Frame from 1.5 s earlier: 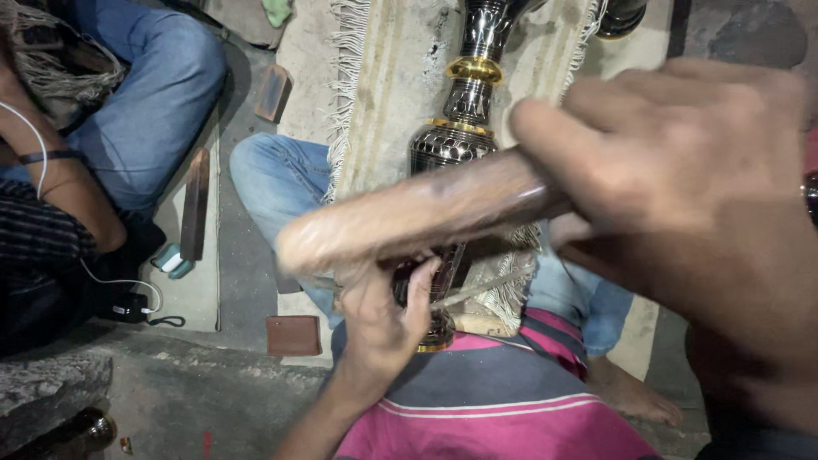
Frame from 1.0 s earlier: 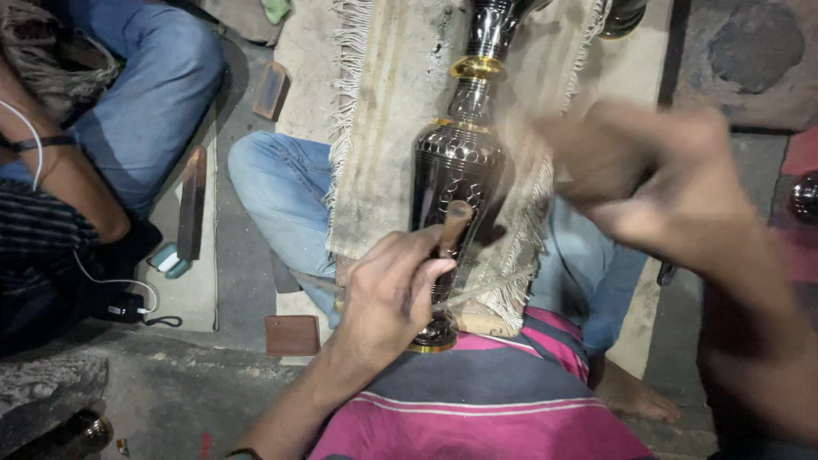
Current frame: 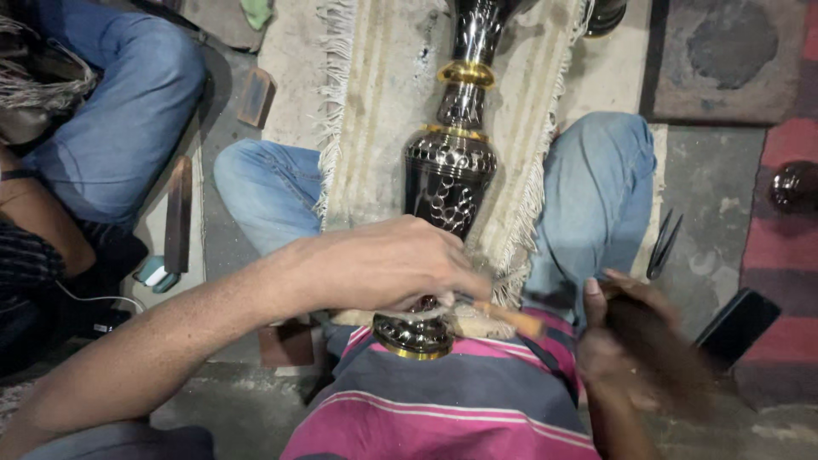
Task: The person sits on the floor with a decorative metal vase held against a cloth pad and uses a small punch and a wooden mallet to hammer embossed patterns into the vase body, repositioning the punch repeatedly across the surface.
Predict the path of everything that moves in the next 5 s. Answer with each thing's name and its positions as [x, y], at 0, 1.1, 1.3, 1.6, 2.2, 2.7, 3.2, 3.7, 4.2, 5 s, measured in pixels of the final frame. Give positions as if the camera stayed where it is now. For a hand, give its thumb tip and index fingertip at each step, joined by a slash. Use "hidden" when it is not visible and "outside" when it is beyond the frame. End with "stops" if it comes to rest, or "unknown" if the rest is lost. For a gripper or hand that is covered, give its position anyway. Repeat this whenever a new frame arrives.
wooden mallet stick: [652, 348] [633, 161] [538, 143] [436, 166] [558, 75] [623, 141] [610, 213] [694, 314] [691, 228] [604, 191]
small punch with orange wooden handle: [498, 313] [464, 242] [433, 245] [390, 249] [438, 233] [449, 240] [480, 259] [497, 316] [495, 263] [465, 248]
left hand: [443, 304]/[483, 295] [439, 275]/[453, 242] [423, 265]/[419, 242] [419, 268]/[405, 261] [436, 266]/[431, 232] [440, 270]/[441, 241] [452, 286]/[467, 253] [439, 306]/[490, 299] [454, 278]/[484, 249] [439, 274]/[454, 245]
right hand: [592, 283]/[631, 281] [571, 190]/[596, 155] [574, 184]/[569, 138] [493, 164]/[472, 117] [538, 173]/[545, 108] [559, 187]/[570, 129] [606, 211]/[621, 171] [613, 255]/[653, 252] [653, 228]/[677, 220] [612, 196]/[607, 158]

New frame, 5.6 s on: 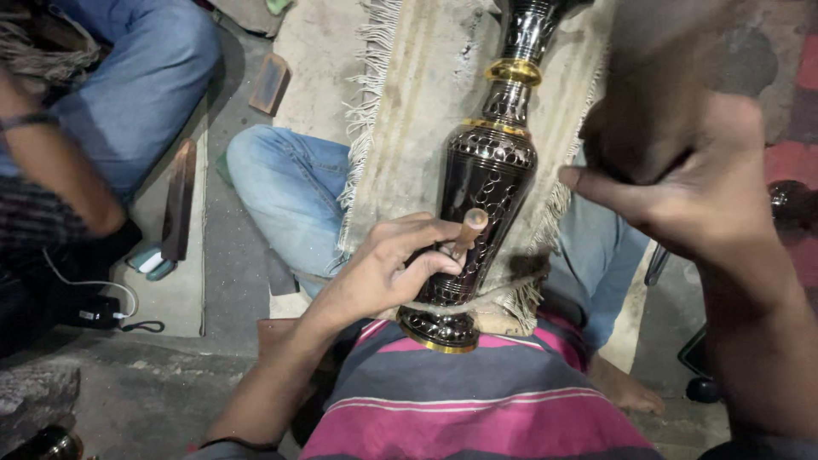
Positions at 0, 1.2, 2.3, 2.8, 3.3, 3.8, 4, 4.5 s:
wooden mallet stick: [645, 102] [472, 136] [602, 2] [590, 23] [690, 198] [610, 262] [610, 271] [613, 280]
small punch with orange wooden handle: [467, 236] [394, 242] [383, 255] [412, 224] [520, 248] [530, 258] [531, 271] [537, 275]
black and gold engraved metal vase: [489, 169] [489, 169] [488, 168] [481, 164] [473, 167] stops
left hand: [447, 262]/[464, 237] [432, 262]/[415, 256] [428, 270]/[405, 255] [430, 257]/[423, 218] [461, 275]/[506, 239] [465, 276]/[512, 253] [463, 285]/[514, 263] [469, 276]/[528, 259]
right hand: [576, 177]/[592, 121] [465, 157]/[452, 121] [555, 17]/outside [545, 46]/[593, 9] [596, 217]/[623, 211] [593, 261]/[616, 258] [588, 275]/[612, 271] [590, 299]/[608, 282]

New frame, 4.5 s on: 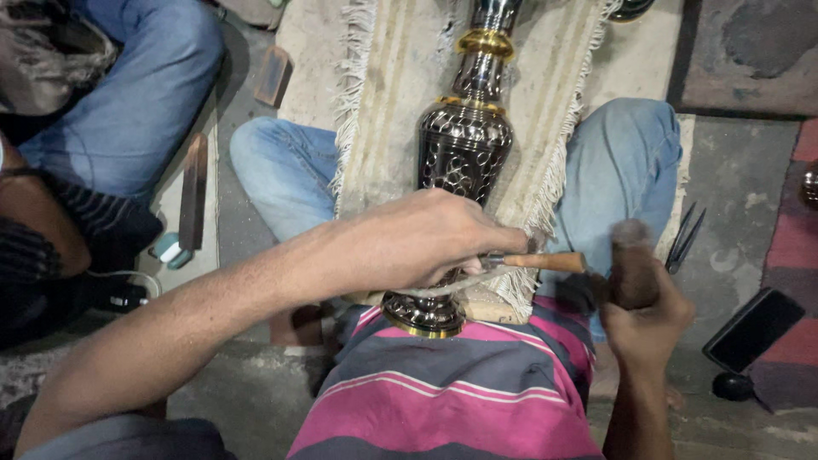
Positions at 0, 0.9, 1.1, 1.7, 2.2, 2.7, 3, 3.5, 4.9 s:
wooden mallet stick: [631, 268] [712, 331] [714, 288] [593, 134] [444, 189] [608, 161] [725, 229] [682, 281] [674, 328]
small punch with orange wooden handle: [534, 261] [536, 288] [531, 276] [443, 226] [462, 230] [482, 234] [525, 257] [529, 287] [531, 304]
left hand: [465, 263]/[525, 245] [469, 272]/[514, 268] [459, 270]/[508, 260] [440, 251]/[439, 223] [433, 268]/[417, 263] [460, 264]/[471, 224] [469, 273]/[513, 247] [453, 279]/[506, 268] [469, 272]/[531, 274]
right hand: [607, 288]/[626, 271] [610, 278]/[645, 274] [614, 268]/[647, 255] [611, 187]/[598, 132] [447, 184]/[418, 120] [529, 205]/[551, 157] [609, 227]/[648, 216] [613, 243]/[653, 236] [634, 283]/[669, 286]

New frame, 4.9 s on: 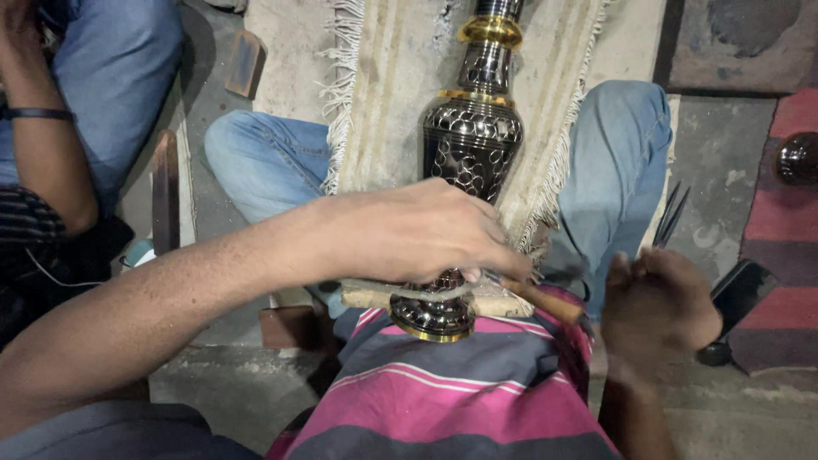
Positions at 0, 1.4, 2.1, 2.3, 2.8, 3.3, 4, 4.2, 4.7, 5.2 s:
wooden mallet stick: [665, 307] [470, 110] [537, 124] [663, 107] [497, 127] [516, 127] [639, 145] [687, 165] [694, 113] [501, 111]
small punch with orange wooden handle: [537, 298] [409, 218] [398, 211] [429, 210] [430, 205] [430, 206] [327, 199] [388, 200] [419, 224] [433, 221]
left hand: [471, 268]/[535, 267] [429, 242]/[421, 235] [430, 238]/[415, 213] [446, 237]/[432, 201] [443, 232]/[427, 201] [443, 233]/[433, 216] [372, 221]/[351, 199] [413, 238]/[406, 193] [447, 243]/[428, 223] [450, 243]/[432, 228]
right hand: [625, 264]/[659, 266] [520, 128]/[485, 52] [531, 176]/[534, 120] [533, 169]/[560, 119] [571, 180]/[467, 62] [607, 153]/[489, 60] [585, 190]/[632, 119] [537, 208]/[570, 171] [572, 190]/[606, 142] [580, 145]/[537, 71]

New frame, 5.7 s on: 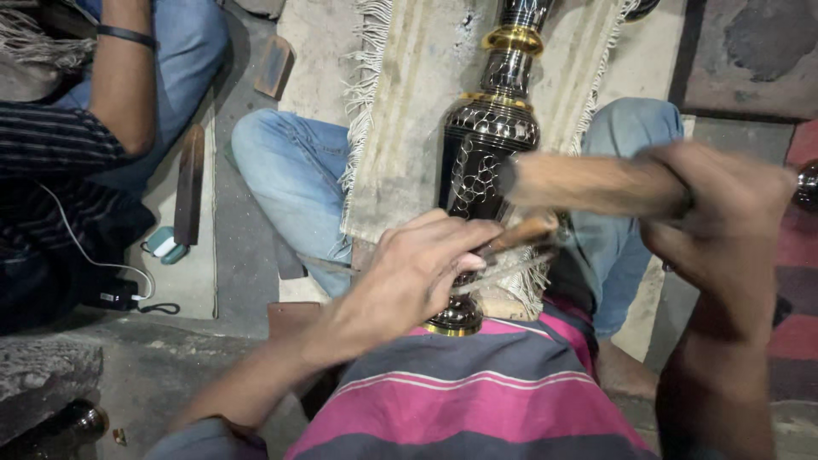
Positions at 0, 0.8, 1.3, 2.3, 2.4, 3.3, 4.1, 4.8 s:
wooden mallet stick: [626, 187] [699, 262] [701, 272] [647, 171] [721, 153] [740, 121] [595, 82] [491, 103]
small punch with orange wooden handle: [514, 236] [547, 279] [538, 276] [511, 232] [517, 256] [473, 218] [460, 216] [423, 212]
left hand: [477, 264]/[496, 232] [480, 277]/[533, 259] [477, 272]/[520, 257] [466, 257]/[487, 224] [470, 265]/[497, 240] [460, 249]/[468, 224] [458, 245]/[459, 221] [454, 244]/[438, 223]
right hand: [640, 207]/[655, 169] [669, 243]/[704, 222] [654, 236]/[677, 230] [653, 185]/[668, 158] [663, 182]/[690, 164] [664, 203]/[657, 117] [604, 128]/[567, 56] [587, 155]/[483, 66]

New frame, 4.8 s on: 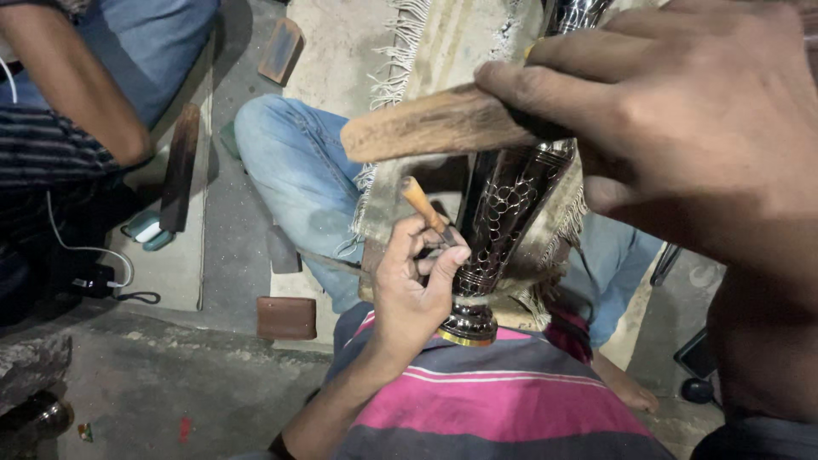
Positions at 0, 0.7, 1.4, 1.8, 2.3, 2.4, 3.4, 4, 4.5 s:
wooden mallet stick: [518, 112] [540, 112] [553, 126] [541, 141] [490, 162] [490, 92] [722, 222] [625, 203] [706, 188]
small punch with orange wooden handle: [429, 215] [443, 215] [444, 219] [419, 221] [434, 234] [441, 223] [520, 240] [478, 236] [391, 183]
left hand: [459, 248]/[444, 227] [461, 251]/[453, 229] [458, 254]/[451, 235] [458, 249]/[441, 239] [461, 246]/[445, 239] [466, 247]/[452, 238] [484, 265]/[509, 230] [478, 254]/[482, 226] [423, 221]/[411, 190]
right hand: [607, 172]/[516, 75] [608, 138]/[531, 72] [633, 208]/[529, 98] [635, 176]/[564, 103] [536, 171]/[474, 106] [598, 177]/[526, 117] [692, 249]/[759, 217] [650, 226]/[658, 148] [597, 228]/[658, 174]

